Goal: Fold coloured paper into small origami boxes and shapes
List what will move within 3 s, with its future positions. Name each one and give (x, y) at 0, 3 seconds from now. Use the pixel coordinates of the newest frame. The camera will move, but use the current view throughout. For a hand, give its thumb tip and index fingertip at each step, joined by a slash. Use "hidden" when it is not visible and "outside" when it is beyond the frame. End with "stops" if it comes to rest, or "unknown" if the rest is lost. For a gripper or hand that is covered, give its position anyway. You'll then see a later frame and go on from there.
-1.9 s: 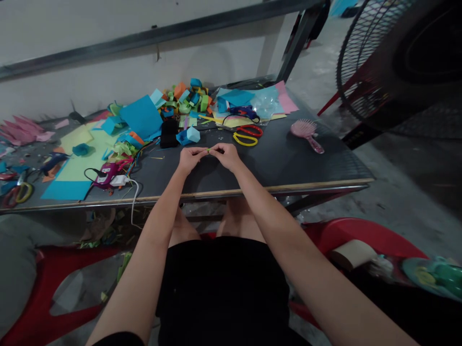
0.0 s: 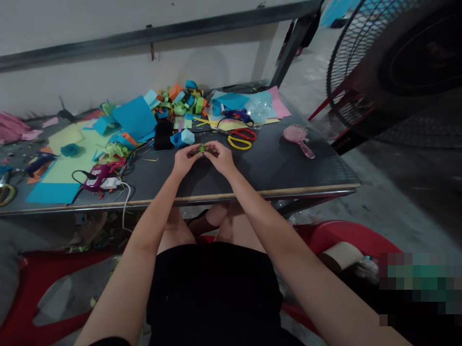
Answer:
light blue origami box: (188, 136) (204, 130)
left hand: (203, 154)/(201, 144) (191, 150)/(195, 147)
right hand: (204, 152)/(204, 147) (205, 127)/(205, 127)

